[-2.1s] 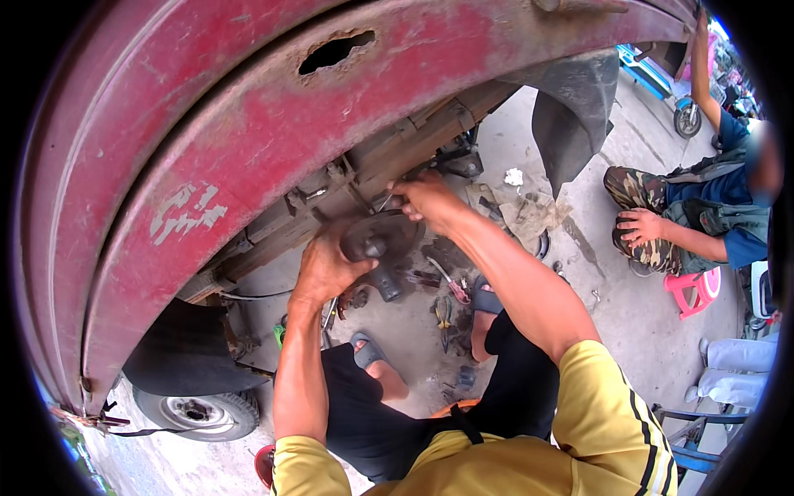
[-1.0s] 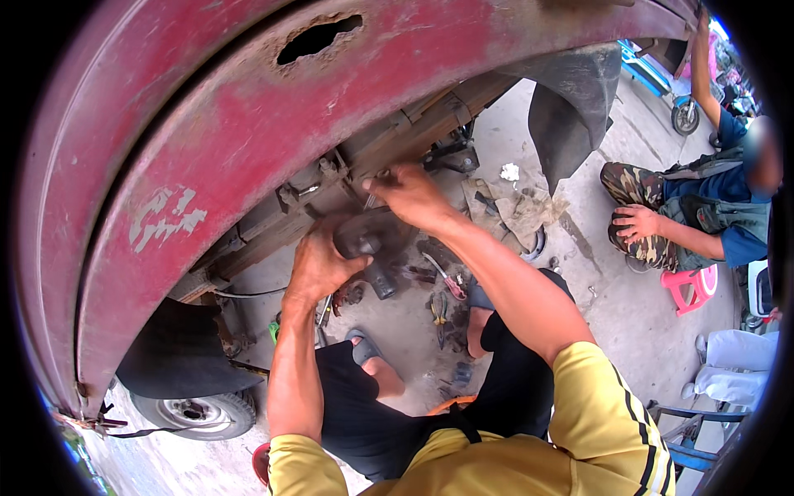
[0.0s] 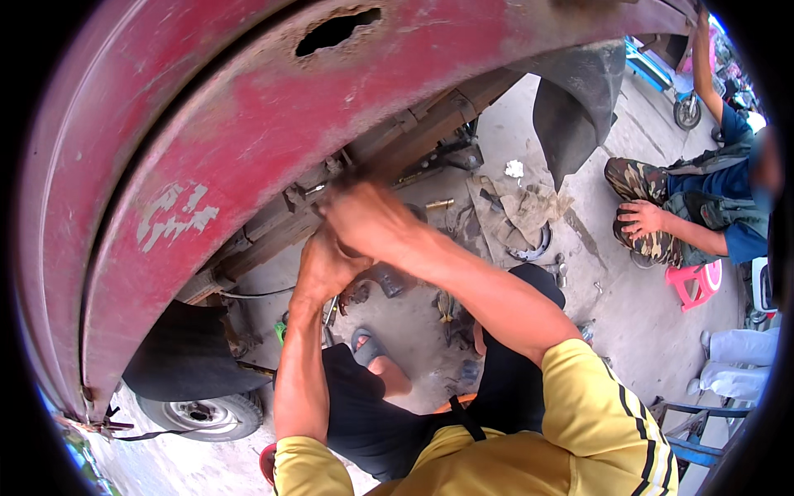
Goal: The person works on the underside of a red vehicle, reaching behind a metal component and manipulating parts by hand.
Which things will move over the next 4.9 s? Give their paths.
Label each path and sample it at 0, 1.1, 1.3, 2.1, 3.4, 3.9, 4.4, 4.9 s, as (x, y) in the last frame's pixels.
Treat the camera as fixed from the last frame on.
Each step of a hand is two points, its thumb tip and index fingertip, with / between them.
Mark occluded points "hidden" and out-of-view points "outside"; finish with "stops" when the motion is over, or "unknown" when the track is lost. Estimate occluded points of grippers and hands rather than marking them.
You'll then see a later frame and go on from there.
right hand: (327, 213)/(339, 203) (394, 194)/(398, 195) (393, 199)/(397, 201) (392, 184)/(392, 176) (379, 179)/(384, 187) (379, 187)/(386, 181) (327, 192)/(335, 193) (390, 175)/(393, 183)

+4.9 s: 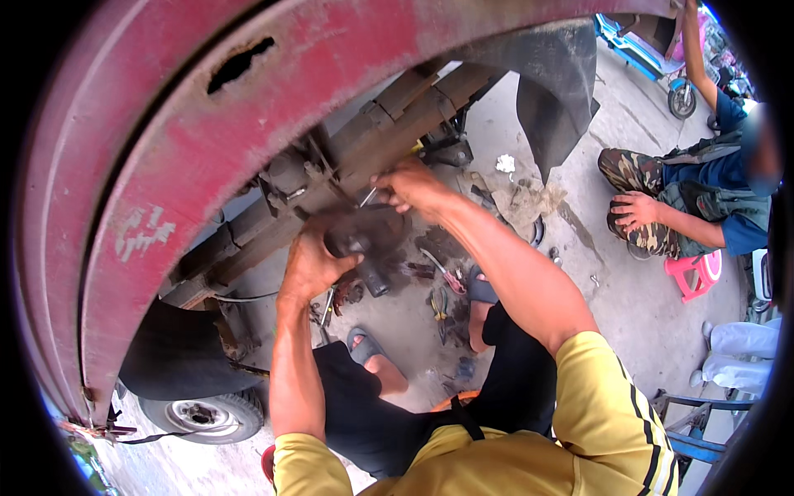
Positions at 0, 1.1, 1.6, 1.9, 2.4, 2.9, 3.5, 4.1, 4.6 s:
small silver wrench: (370, 195) (345, 190) hidden hidden hidden hidden (375, 194) (379, 197) (371, 194)
left hand: (357, 260)/(339, 218) (351, 253)/(336, 213) (346, 248)/(327, 207) (300, 256)/(281, 219) (291, 244)/(278, 209) (336, 262)/(322, 225) (358, 259)/(344, 221) stops
right hand: (371, 177)/(374, 185) (340, 167)/(334, 163) (359, 166)/(363, 179) (346, 195)/(349, 206) (314, 199)/(315, 207) (298, 220)/(297, 215) (379, 184)/(376, 185) (382, 184)/(387, 193) (367, 176)/(370, 179)

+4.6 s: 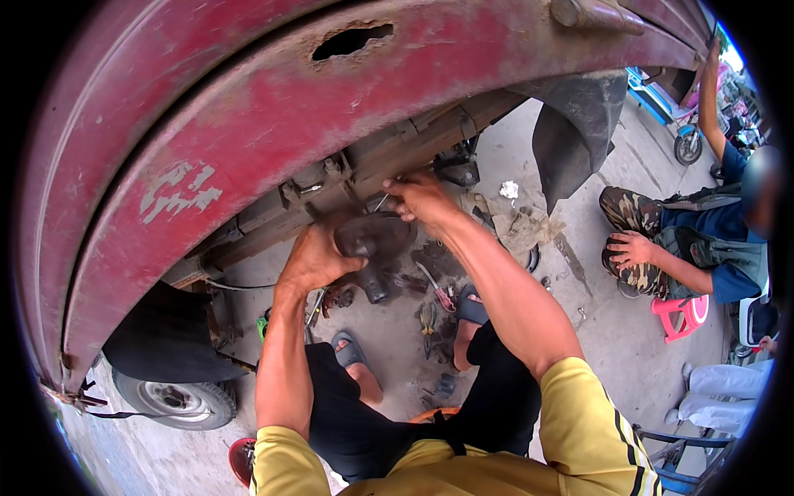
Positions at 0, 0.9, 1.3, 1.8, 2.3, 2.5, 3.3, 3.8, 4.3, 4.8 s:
small silver wrench: (383, 200) (382, 202) (362, 203) (365, 196) (386, 198) (384, 199) (392, 195) (387, 201) (383, 205) (378, 200)
right hand: (382, 182)/(384, 185) (387, 183)/(395, 197) (362, 180)/(375, 189) (371, 171)/(380, 180) (392, 186)/(390, 192) (392, 191)/(392, 195) (397, 194)/(400, 196) (389, 206)/(388, 210) (390, 214)/(382, 213) (381, 203)/(378, 196)

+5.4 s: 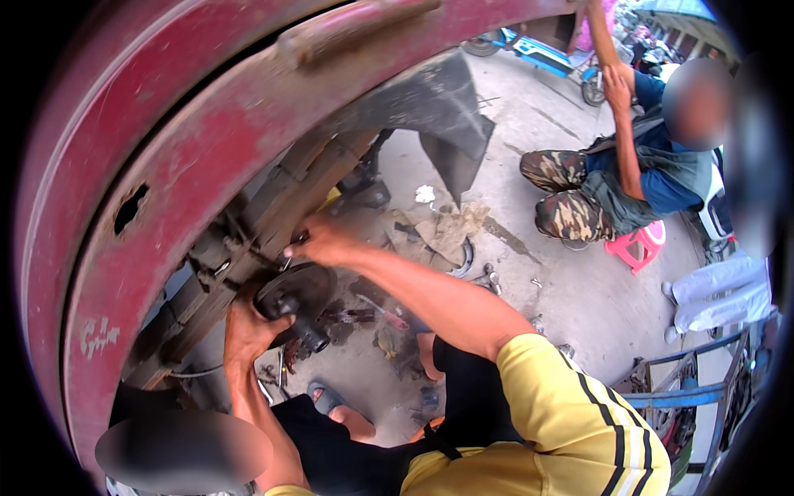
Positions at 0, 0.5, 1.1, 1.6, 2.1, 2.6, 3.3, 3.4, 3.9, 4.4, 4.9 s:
small silver wrench: (288, 260) (287, 257) (278, 256) (266, 272) (279, 263) (291, 255) (279, 260) (275, 262) (283, 259) stops
right hand: (285, 255)/(288, 238) (283, 258)/(302, 259) (267, 235)/(283, 236) (252, 255)/(265, 250) (237, 262)/(252, 258) (290, 239)/(292, 249) (273, 245)/(289, 243) (268, 246)/(284, 245) (237, 270)/(250, 266) (290, 234)/(296, 245) (280, 246)/(292, 256)

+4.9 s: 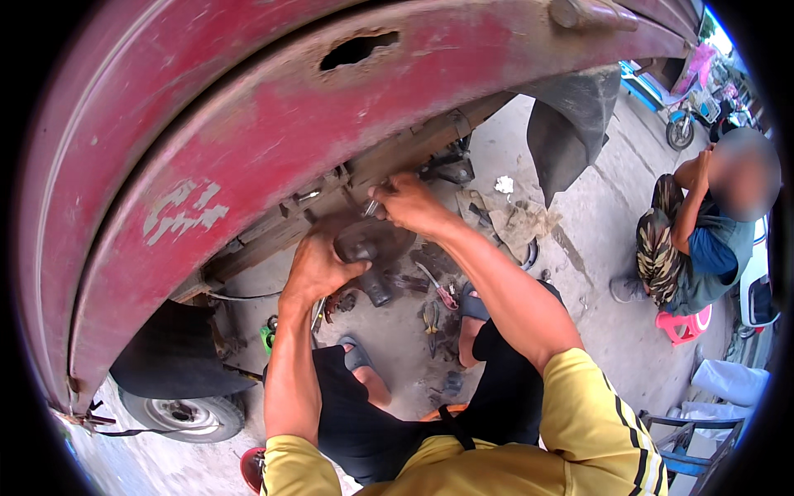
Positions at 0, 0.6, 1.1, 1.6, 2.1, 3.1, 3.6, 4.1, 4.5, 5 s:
small silver wrench: (372, 206) (390, 204) (370, 202) (370, 203) (355, 203) hidden hidden hidden (374, 202) (361, 209)
left hand: (365, 265)/(350, 221) (369, 265)/(355, 221) (365, 267)/(347, 221) (365, 265)/(347, 221) (367, 266)/(350, 221) (364, 266)/(352, 224) (366, 261)/(353, 236) (361, 267)/(352, 238) (363, 267)/(348, 224) (365, 267)/(350, 225)
right hand: (371, 191)/(380, 204) (393, 195)/(394, 198) (367, 186)/(378, 187) (373, 179)/(385, 191) (350, 185)/(364, 191) (336, 199)/(347, 199) (329, 230)/(330, 224) (323, 231)/(322, 221) (375, 185)/(382, 200) (360, 193)/(373, 201)

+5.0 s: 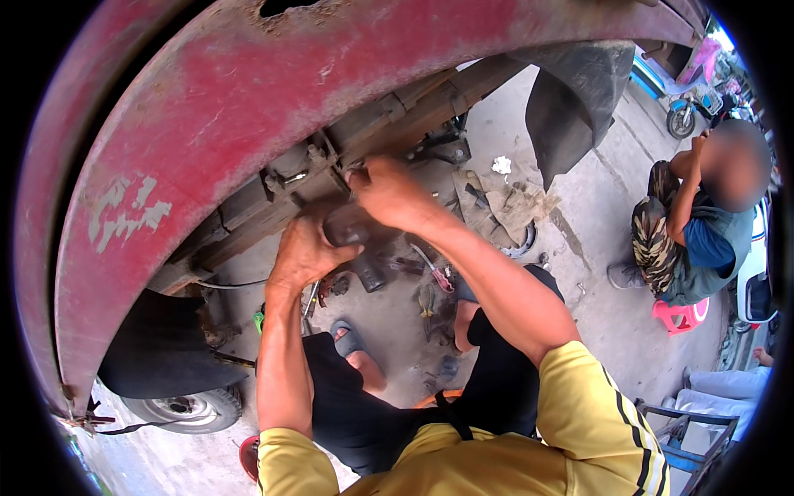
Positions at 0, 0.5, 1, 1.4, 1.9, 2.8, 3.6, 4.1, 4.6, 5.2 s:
small silver wrench: (352, 191) (364, 186) (351, 190) (357, 171) (365, 147) (373, 184) (367, 186) (363, 187) (363, 189) hidden
right hand: (351, 174)/(365, 182) (365, 163)/(375, 180) (350, 169)/(366, 176) (326, 197)/(332, 200) (360, 147)/(372, 157) (373, 184)/(382, 189) (366, 187)/(359, 180) (361, 172)/(366, 176) (362, 171)/(374, 177) (327, 180)/(340, 170)

